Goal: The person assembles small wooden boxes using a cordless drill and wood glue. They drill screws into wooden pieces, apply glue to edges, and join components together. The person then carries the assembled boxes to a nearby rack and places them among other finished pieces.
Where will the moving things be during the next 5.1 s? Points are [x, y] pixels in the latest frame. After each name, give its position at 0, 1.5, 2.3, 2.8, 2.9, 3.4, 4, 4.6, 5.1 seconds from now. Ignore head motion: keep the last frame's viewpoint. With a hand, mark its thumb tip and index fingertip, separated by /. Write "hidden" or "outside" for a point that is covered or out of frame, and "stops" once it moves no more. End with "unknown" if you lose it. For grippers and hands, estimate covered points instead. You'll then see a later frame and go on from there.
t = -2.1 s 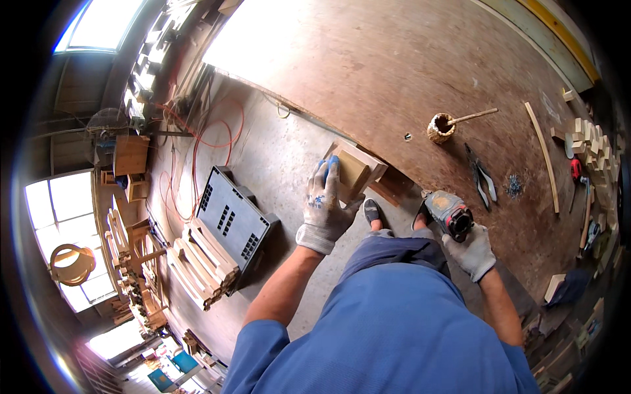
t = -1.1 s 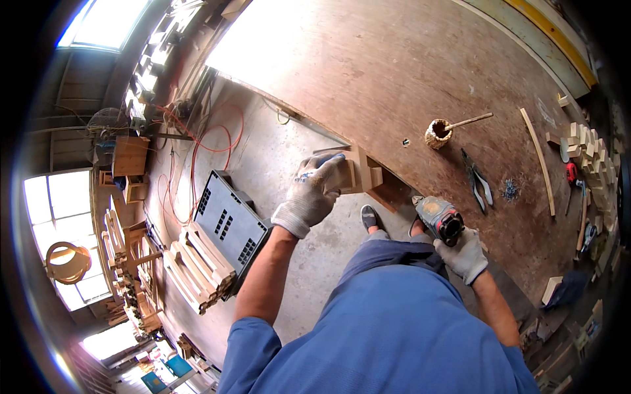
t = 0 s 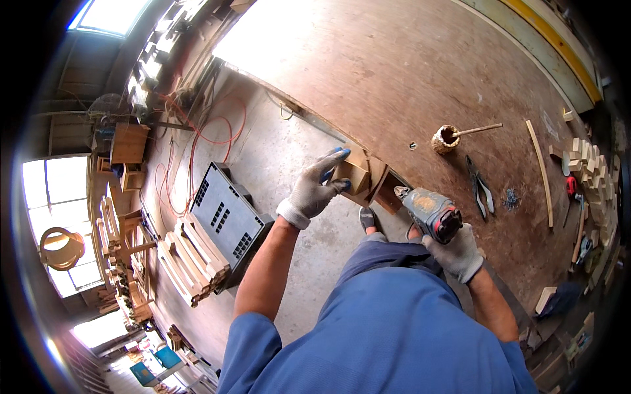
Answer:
gray and red nail gun: [432, 213] [402, 210] [405, 201] [404, 201] [404, 201] [408, 207] [396, 215] [395, 214] [407, 219]
left hand: [347, 185]/[347, 152] [356, 169]/[359, 148] stops
right hand: [427, 239]/[427, 229] [411, 233]/[411, 225] [410, 228]/[410, 215] [410, 228]/[411, 215] [410, 228]/[412, 215] [413, 236]/[413, 224] [404, 240]/[408, 224] [402, 240]/[407, 222] [410, 243]/[413, 229]

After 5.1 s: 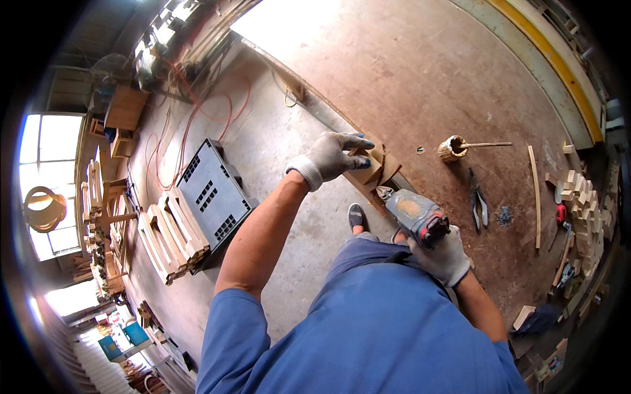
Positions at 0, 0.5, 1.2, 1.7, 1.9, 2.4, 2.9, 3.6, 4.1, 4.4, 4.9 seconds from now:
gray and red nail gun: [417, 216] [514, 238] [520, 271] [503, 266] [503, 266] [503, 266] hidden hidden hidden hidden hidden
long wooden beam with end blocks: [372, 168] [367, 169] [368, 167] [368, 171] [370, 170] [380, 201] [295, 268] [275, 334] [246, 337] [230, 344] [221, 339]
left hand: [366, 164]/[370, 147] [357, 170]/[350, 137] [374, 195]/[337, 149] [365, 216]/[336, 183] [360, 213]/[349, 202] [373, 187]/[383, 187] [285, 274]/[297, 257] [273, 344]/[271, 339] [242, 348]/[239, 339] [217, 375]/[215, 362] [217, 375]/[210, 366]
right hand: [410, 243]/[414, 229] [490, 252]/[491, 256] [506, 243]/[513, 237] [373, 206]/[398, 145] [377, 196]/[399, 142] [402, 239]/[409, 192] [366, 251]/[317, 207] [259, 254]/[271, 249] [223, 263]/[239, 266] [208, 261]/[221, 269] [197, 259]/[206, 266]

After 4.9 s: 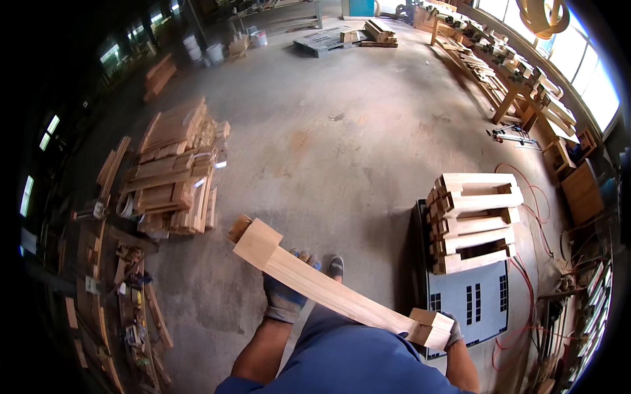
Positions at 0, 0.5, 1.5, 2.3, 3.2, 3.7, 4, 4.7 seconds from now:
long wooden beam with end blocks: [333, 294] [349, 209] [375, 94] [392, 62] [405, 38] [408, 34] [409, 20] [418, 7]
left hand: [270, 256]/[296, 257] [321, 154]/[329, 160] [360, 57]/[367, 62] [379, 42]/[379, 46] [388, 22]/[395, 23] [399, 27]/[397, 26] [396, 9]/[400, 10] [409, 6]/[412, 8]
right hand: [444, 313]/[429, 315] [447, 270]/[437, 272] [449, 143]/[445, 143] [443, 88]/[442, 88] [447, 64]/[445, 63] [446, 48]/[444, 48] [446, 37]/[444, 38] [443, 14]/[444, 16]

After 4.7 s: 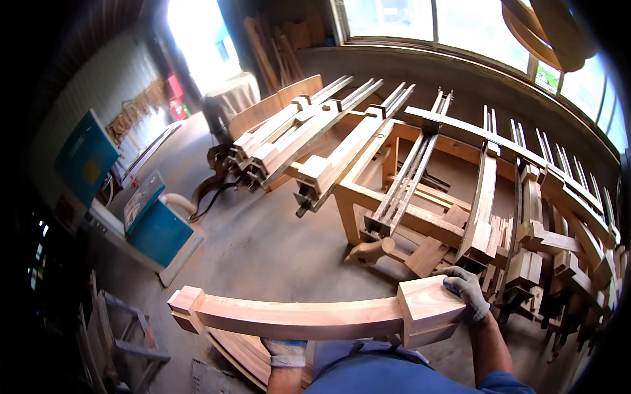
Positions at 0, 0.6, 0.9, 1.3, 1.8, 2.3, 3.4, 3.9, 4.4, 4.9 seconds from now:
long wooden beam with end blocks: [315, 320] [294, 223] [313, 183] [375, 149] [409, 160] [418, 167] [416, 181] [411, 185] stops
wooden clamp crank handle: [372, 251] [372, 251] [372, 251] [372, 251] [372, 251] [372, 251] [368, 257] [369, 269] [367, 274] [346, 319]
left hand: [268, 318]/[281, 306] [262, 212]/[277, 210] [286, 164]/[309, 162] [360, 137]/[384, 151] [417, 156]/[427, 173] [425, 166]/[433, 180] [425, 192]/[409, 167] stops
right hand: [447, 281]/[440, 276] [412, 245]/[411, 242] [428, 237]/[426, 234] [371, 232]/[430, 229] [356, 212]/[400, 202] [367, 208]/[404, 199] [379, 241]/[404, 237] [376, 267]/[400, 272] [369, 274]/[379, 264] [355, 290]/[358, 292]

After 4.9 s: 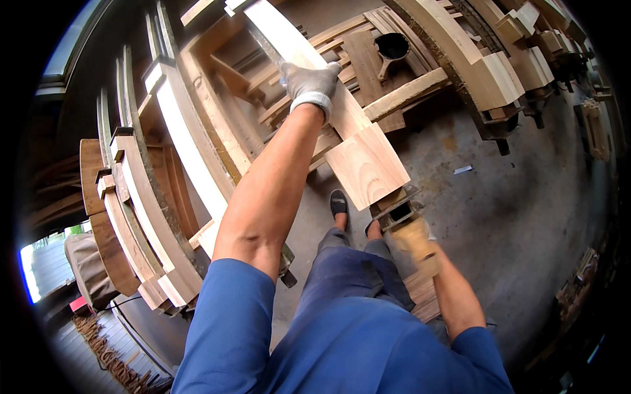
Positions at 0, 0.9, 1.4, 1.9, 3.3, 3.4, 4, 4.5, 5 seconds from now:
long wooden beam with end blocks: [315, 77] [313, 77] [303, 89] [300, 84] [301, 68] [299, 68] [308, 91] [308, 83] [308, 91]
wooden clamp crank handle: [416, 243] [402, 228] [382, 237] [359, 227] [402, 224] [401, 224] [393, 248] [384, 236] [381, 249]
left hand: [335, 68]/[287, 66] [330, 66]/[282, 63] [315, 66]/[278, 67] [315, 64]/[286, 60] [338, 73]/[283, 71] [336, 74]/[281, 72] [328, 71]/[280, 69] stops
right hand: [397, 225]/[397, 219] [451, 220]/[455, 197] [384, 264]/[358, 248] [382, 214]/[379, 201] [452, 180]/[456, 175] [448, 178]/[452, 174] [439, 179]/[435, 182] [422, 176]/[422, 176] [420, 183]/[418, 184]

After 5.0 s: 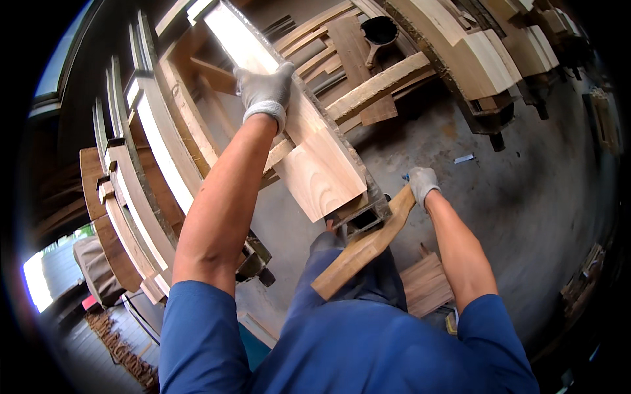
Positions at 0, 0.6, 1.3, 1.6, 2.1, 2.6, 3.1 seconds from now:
long wooden beam with end blocks: [274, 91] [274, 85] [270, 89] [276, 87] [261, 69] [266, 70] [269, 83]
wooden clamp crank handle: [369, 244] [382, 243] [375, 245] stops
left hand: [293, 66]/[242, 71] [295, 67]/[236, 73] [291, 226]/[285, 218] [348, 229]/[335, 220] [334, 211]/[324, 204] [324, 216]/[312, 210] [308, 226]/[302, 224]
right hand: [410, 177]/[408, 178] [403, 173]/[407, 175] [291, 167]/[282, 136] [291, 138]/[281, 110] [279, 123]/[272, 97] [274, 132]/[268, 106] [271, 151]/[262, 126]

